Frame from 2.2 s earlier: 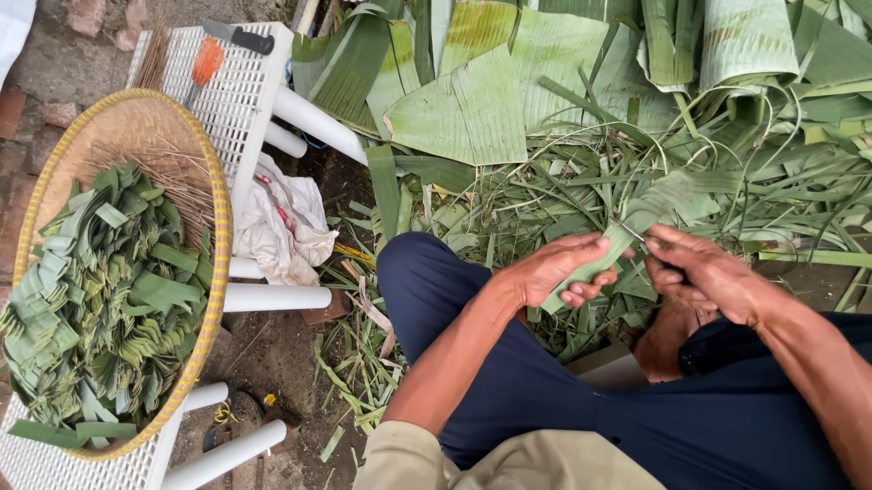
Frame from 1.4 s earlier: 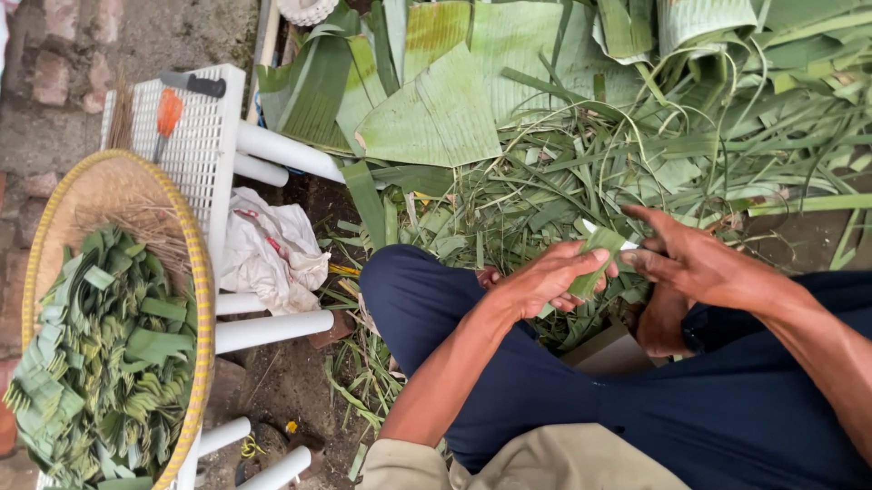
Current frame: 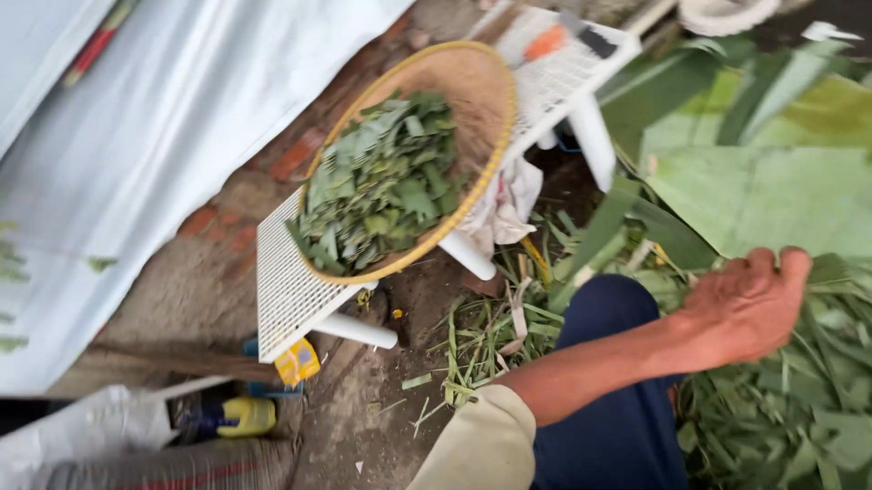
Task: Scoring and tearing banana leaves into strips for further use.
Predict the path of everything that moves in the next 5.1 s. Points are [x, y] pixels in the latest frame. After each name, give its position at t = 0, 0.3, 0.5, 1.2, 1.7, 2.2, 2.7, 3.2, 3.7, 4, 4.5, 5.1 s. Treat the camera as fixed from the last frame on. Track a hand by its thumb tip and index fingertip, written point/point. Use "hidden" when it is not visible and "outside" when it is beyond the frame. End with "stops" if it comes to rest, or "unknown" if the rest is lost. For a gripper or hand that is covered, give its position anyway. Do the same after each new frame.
small stack of trimmed leaf pieces: hidden [544, 151] [376, 119] hidden hidden hidden hidden hidden hidden hidden hidden hidden
small black-handled paring knife: hidden hidden hidden outside outside outside [839, 362] stops
wide banana leaf sheet with pointed end: [770, 201] [770, 201] [770, 201] [770, 201] [770, 201] [770, 201] [770, 201] [746, 187] outside [847, 264] outside outside
left hand: [774, 313]/[773, 271] [540, 191]/[537, 182] [393, 138]/[391, 139] [408, 96]/[386, 83] [770, 164]/[770, 152] [755, 149]/[747, 144] [749, 144]/[740, 140] [756, 139]/[739, 135] [764, 172]/[746, 170] [802, 269]/[842, 331] outside outside

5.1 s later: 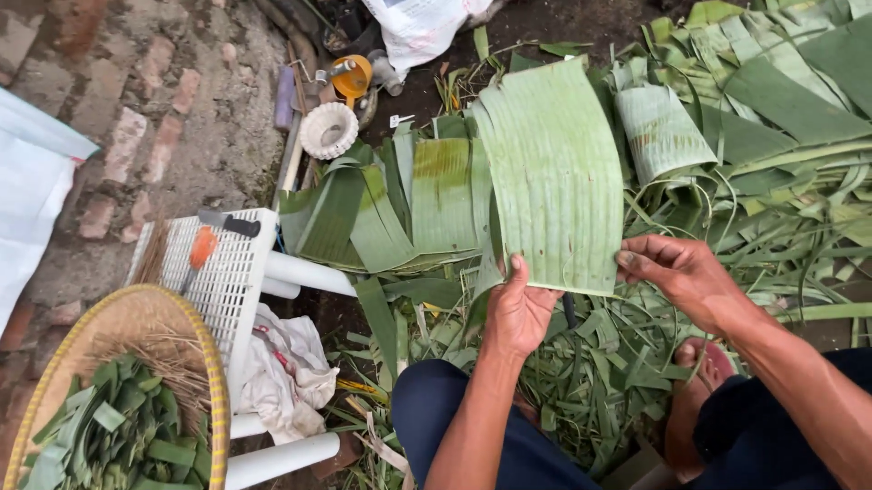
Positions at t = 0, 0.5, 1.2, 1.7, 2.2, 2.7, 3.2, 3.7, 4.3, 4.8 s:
wide banana leaf sheet with pointed end: [552, 180] [572, 196] [577, 194] [616, 200] [529, 201] [536, 200] [511, 185] [572, 200] [585, 199] [594, 212]
bunch of long banana leaf strips: hidden hidden hidden hidden hidden [641, 225] [703, 155] [637, 173] [648, 173] [652, 175]
left hand: [518, 257]/[538, 236] [528, 257]/[552, 242] [539, 261]/[560, 245] [543, 268]/[557, 253] [495, 258]/[516, 241] [525, 256]/[538, 244] [508, 252]/[515, 236] [548, 266]/[535, 307] [558, 268]/[540, 310] [567, 274]/[572, 279]
right hand: [624, 260]/[611, 257] [614, 261]/[620, 278] [614, 261]/[620, 276] [628, 266]/[623, 252] [828, 144]/[801, 158] [624, 233]/[614, 234] [666, 241]/[651, 225] [602, 254]/[618, 274] [611, 256]/[633, 274] [623, 248]/[628, 256]

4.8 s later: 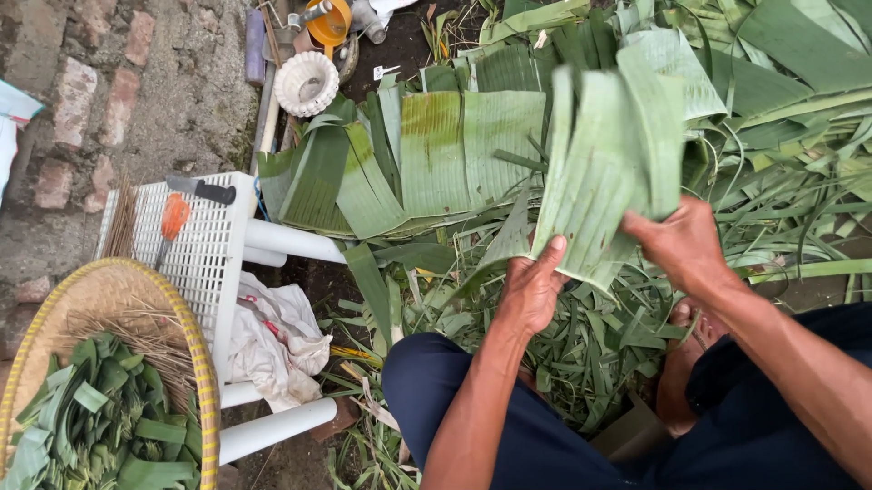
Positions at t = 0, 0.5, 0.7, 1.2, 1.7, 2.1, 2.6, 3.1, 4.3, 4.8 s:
wide banana leaf sheet with pointed end: [594, 177] [519, 172] [548, 158] [507, 181] [553, 160] [600, 169] [601, 170] [600, 166] [541, 218] [496, 178]
bunch of long banana leaf strips: [659, 136] [650, 169] [647, 182] [790, 133] [662, 174] [676, 159] [680, 160] [684, 147] [725, 148] [767, 193]
left hand: [565, 245]/[570, 250] [510, 222]/[528, 204] [534, 224]/[556, 206] [508, 226]/[516, 202] [537, 231]/[551, 235] [566, 239]/[544, 283] [572, 239]/[547, 284] [575, 242]/[578, 229] [529, 233]/[545, 221] [522, 236]/[535, 228]
right hand: [625, 216]/[630, 225] [694, 147]/[682, 160] [618, 205]/[617, 218] [752, 135]/[753, 133] [620, 210]/[607, 224] [603, 229]/[636, 252] [604, 228]/[635, 255] [606, 224]/[623, 246] [625, 203]/[665, 242] [772, 141]/[759, 147]

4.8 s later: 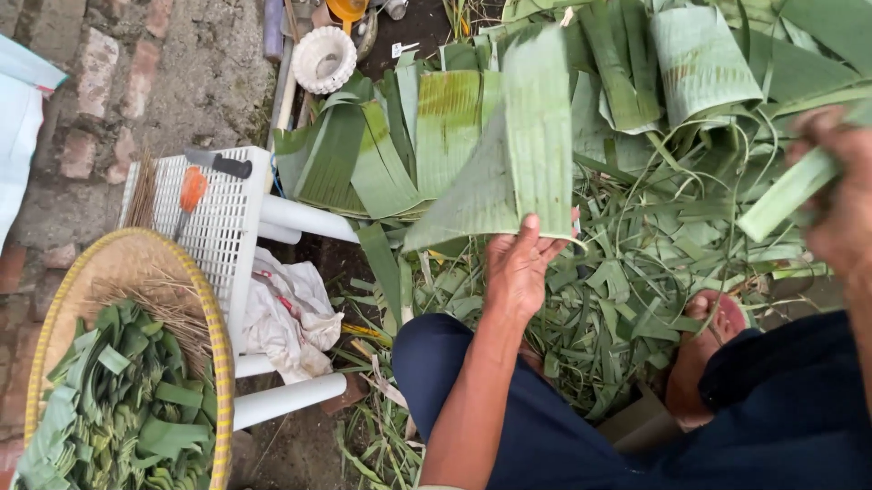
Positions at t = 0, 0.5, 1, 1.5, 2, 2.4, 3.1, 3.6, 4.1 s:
wide banana leaf sheet with pointed end: [515, 157] [602, 150] [611, 162] [613, 160] [616, 203] [575, 173] [538, 174] [572, 162] [593, 160]
bunch of long banana leaf strips: [804, 180] [681, 145] [691, 130] [693, 122] [750, 114] [777, 115] [828, 115] [696, 169] [702, 160]
left hand: [539, 218]/[553, 210] [575, 223]/[576, 239] [595, 224]/[576, 265] [598, 226]/[581, 266] [599, 235]/[583, 261] [570, 224]/[575, 242] [550, 221]/[569, 210] [572, 224]/[583, 232] [585, 227]/[584, 256]
right hand: [814, 124]/[799, 130] [621, 215]/[623, 228] [620, 218]/[648, 245] [624, 219]/[654, 241] [673, 173]/[683, 189] [831, 90]/[799, 120] [789, 111]/[794, 124] [669, 201]/[651, 187] [661, 186]/[663, 204]

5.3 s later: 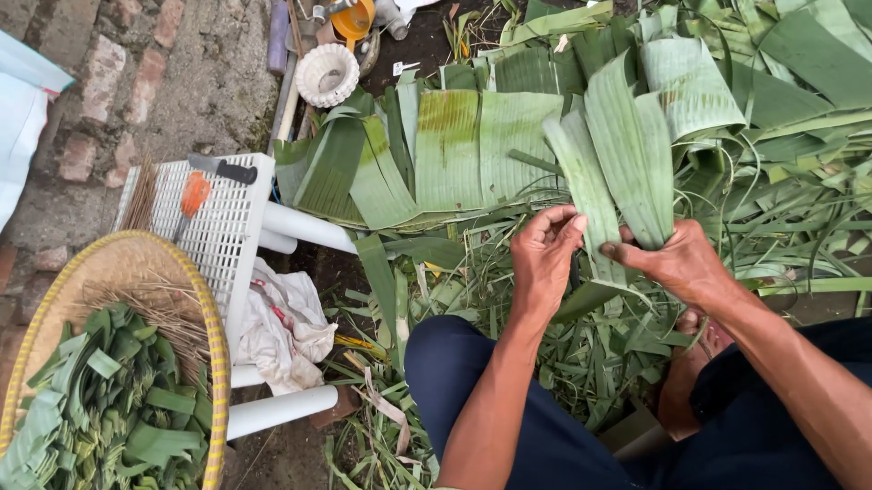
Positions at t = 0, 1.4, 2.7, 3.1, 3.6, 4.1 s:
wide banana leaf sheet with pointed end: [589, 197] [606, 189] [626, 182] [528, 182] [550, 208] [491, 189]
bunch of long banana leaf strips: [638, 157] [667, 145] [685, 166] [703, 165] [725, 162] [783, 143]
left hand: [584, 221]/[579, 209] [599, 237]/[598, 229] [578, 231]/[600, 244] [591, 242]/[583, 251] [551, 230]/[558, 232] [508, 231]/[505, 250]
right hand: [608, 252]/[632, 260] [620, 232]/[637, 248] [631, 224]/[654, 240] [644, 209]/[677, 238] [652, 204]/[670, 228] [737, 182]/[746, 171]

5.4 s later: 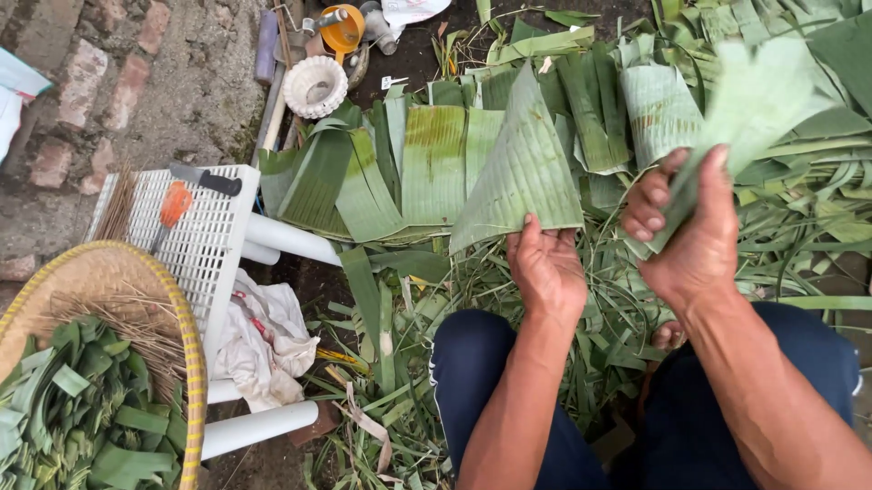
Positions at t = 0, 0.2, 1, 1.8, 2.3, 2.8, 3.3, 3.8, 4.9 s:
wide banana leaf sheet with pointed end: [520, 170] [516, 166] [522, 148] [566, 159] [560, 161] [561, 172] [478, 202] [532, 191] [502, 180]
bunch of long banana leaf strips: [729, 129] [720, 149] [689, 118] [665, 122] [663, 116] [681, 112] [689, 125] [696, 139] [674, 171]
left hand: [534, 216]/[529, 212] [532, 212]/[529, 208] [529, 223]/[524, 238] [558, 238]/[549, 255] [558, 236]/[540, 269] [562, 236]/[558, 211] [496, 239]/[486, 264] [518, 228]/[533, 210] [510, 229]/[515, 250]
right hand: [689, 157]/[670, 170] [682, 151]/[662, 189] [627, 180]/[615, 195] [594, 213]/[619, 232] [596, 214]/[625, 231] [605, 199]/[620, 210] unknown

